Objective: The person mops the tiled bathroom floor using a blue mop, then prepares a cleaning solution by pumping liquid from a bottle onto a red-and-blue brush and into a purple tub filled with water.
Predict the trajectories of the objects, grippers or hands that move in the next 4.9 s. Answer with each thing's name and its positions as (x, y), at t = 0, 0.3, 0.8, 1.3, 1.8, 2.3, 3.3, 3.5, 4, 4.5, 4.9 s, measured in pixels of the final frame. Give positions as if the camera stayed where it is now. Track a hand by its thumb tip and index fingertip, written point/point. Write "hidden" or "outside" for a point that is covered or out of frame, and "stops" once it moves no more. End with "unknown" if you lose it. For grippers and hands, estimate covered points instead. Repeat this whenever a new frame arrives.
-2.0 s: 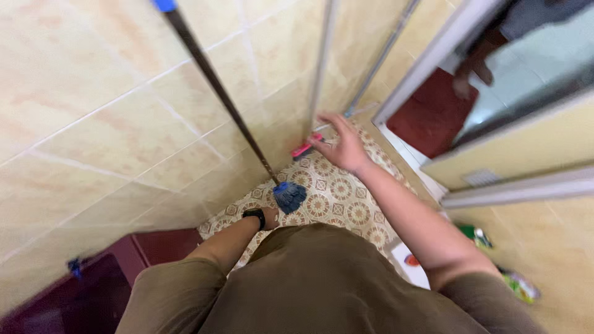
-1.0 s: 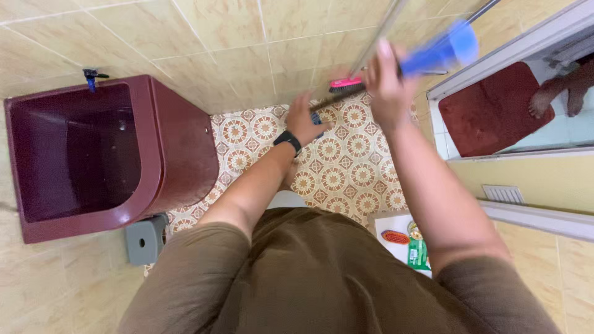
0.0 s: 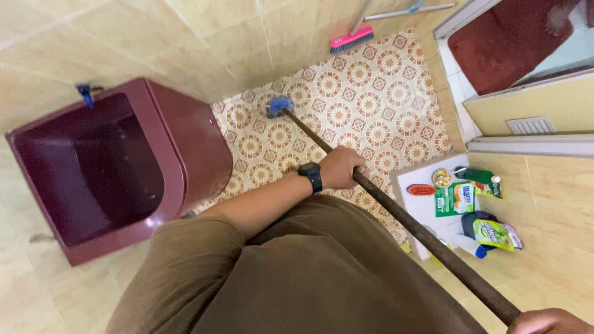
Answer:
blue mop with dark handle: (367, 184) (369, 209) (343, 216) (297, 179) (354, 212) (357, 225) (360, 199) (358, 201) (352, 212) (350, 219) (346, 211)
left hand: (360, 177)/(352, 174) (358, 191)/(349, 195) (337, 210)/(340, 207) (291, 175)/(297, 169) (377, 239)/(375, 237) (348, 223)/(343, 222) (346, 193)/(347, 191) (347, 192)/(345, 189) (338, 204)/(337, 199) (333, 211)/(342, 201) (335, 203)/(334, 198)
right hand: outside outside (444, 321)/(437, 292) (358, 243)/(357, 225) (446, 316)/(440, 289) (439, 317)/(436, 291) (440, 267)/(443, 257) (435, 262)/(442, 257) (417, 276)/(420, 271) (406, 278)/(412, 282) (404, 276)/(411, 277)

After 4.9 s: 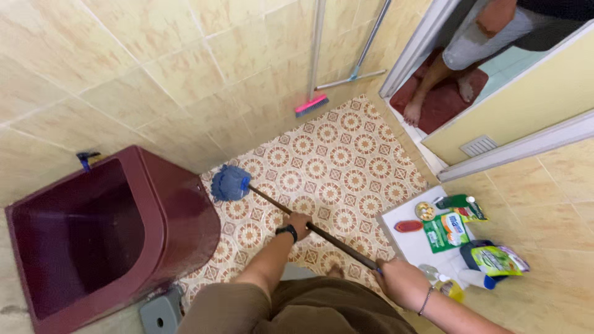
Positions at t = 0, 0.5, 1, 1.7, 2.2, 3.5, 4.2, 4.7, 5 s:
blue mop with dark handle: (312, 227) (346, 242) (333, 258) (286, 222) (333, 243) (296, 216) (353, 240) (336, 237) (296, 221)
left hand: (308, 232)/(307, 227) (341, 245)/(339, 243) (325, 260)/(327, 256) (282, 224)/(286, 214) (331, 247)/(331, 243) (267, 240)/(283, 226) (348, 243)/(351, 242) (327, 239)/(332, 238) (291, 223)/(291, 221)
right hand: (372, 275)/(382, 277) (483, 327)/(477, 307) (434, 316)/(428, 303) (344, 260)/(348, 258) (428, 298)/(424, 280) (361, 257)/(365, 253) (465, 314)/(462, 297) (410, 296)/(417, 294) (355, 272)/(359, 268)

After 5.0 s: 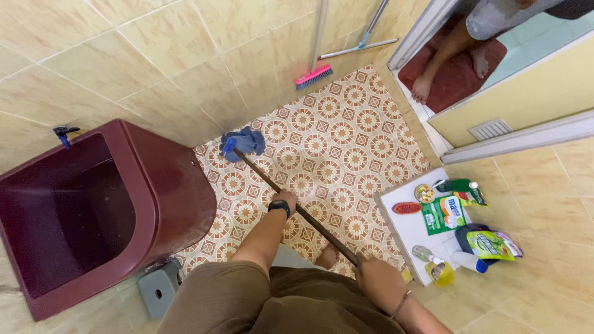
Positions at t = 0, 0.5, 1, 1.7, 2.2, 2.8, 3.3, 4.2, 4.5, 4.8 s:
blue mop with dark handle: (299, 209) (365, 240) (382, 263) (315, 217) stops
left hand: (293, 208)/(293, 205) (358, 242)/(358, 241) (375, 262)/(370, 266) (307, 214)/(307, 213) stops
right hand: (358, 269)/(362, 263) (482, 333)/(473, 310) outside (373, 282)/(376, 277) (379, 285)/(383, 278) (380, 284)/(384, 280) (382, 283)/(384, 277) (380, 280)/(384, 272) stops

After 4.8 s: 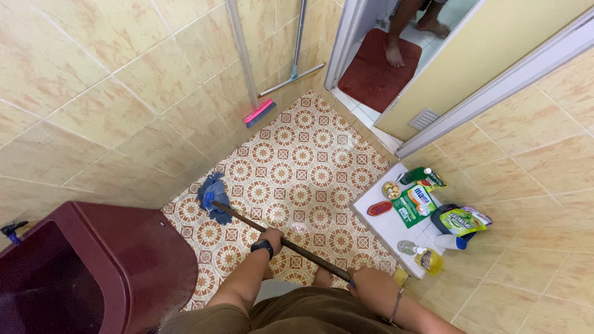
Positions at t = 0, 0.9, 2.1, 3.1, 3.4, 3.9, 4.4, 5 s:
blue mop with dark handle: (285, 242) (365, 269) (350, 245) (341, 288) (338, 253) (324, 180) (330, 201) (355, 241)
left hand: (281, 244)/(281, 242) (358, 272)/(355, 269) (339, 241)/(339, 245) (334, 280)/(334, 281) (328, 246)/(327, 247) (318, 180)/(319, 180) (338, 231)/(335, 230) (347, 241)/(348, 241)
right hand: (350, 288)/(352, 278) outside/(463, 322) outside/(429, 316) outside outside/(382, 332) (352, 233)/(357, 229) (383, 312)/(386, 307) (407, 327)/(410, 323)

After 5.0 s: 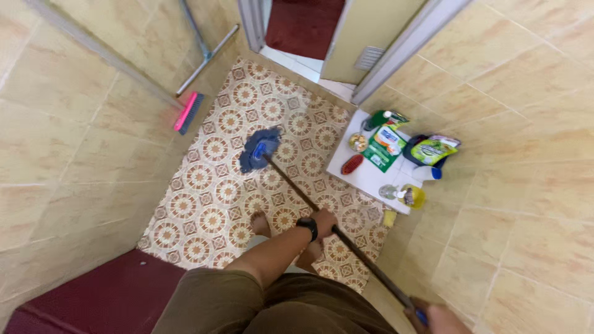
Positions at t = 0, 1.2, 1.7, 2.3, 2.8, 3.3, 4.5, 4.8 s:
blue mop with dark handle: (337, 231) (316, 231) (284, 230) (335, 235) (313, 225) (136, 163) outside outside
left hand: (329, 229)/(331, 229) (311, 236)/(310, 232) (279, 230)/(280, 223) (335, 245)/(328, 245) (309, 222)/(303, 221) (164, 171)/(160, 163) outside/(25, 136) outside/(21, 138)
right hand: (407, 310)/(409, 300) (404, 295)/(416, 292) (346, 279)/(352, 270) (429, 286)/(424, 278) outside/(405, 325) outside outside outside

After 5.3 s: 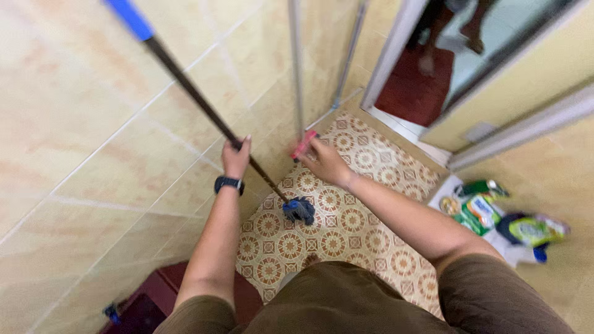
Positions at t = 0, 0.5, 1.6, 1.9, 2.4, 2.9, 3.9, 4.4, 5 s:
blue mop with dark handle: (232, 138) (225, 175) stops
left hand: (248, 138)/(242, 143) (295, 267)/(287, 253) (410, 276)/(409, 265) (405, 267)/(406, 259) (399, 276)/(390, 265) (421, 322)/(410, 313) (444, 227)/(442, 227) (431, 195)/(429, 196) (430, 196)/(428, 196)
right hand: (299, 158)/(301, 149) (511, 260)/(497, 228) outside outside outside outside (452, 255)/(453, 256) (436, 224)/(447, 227) (432, 219)/(457, 219)

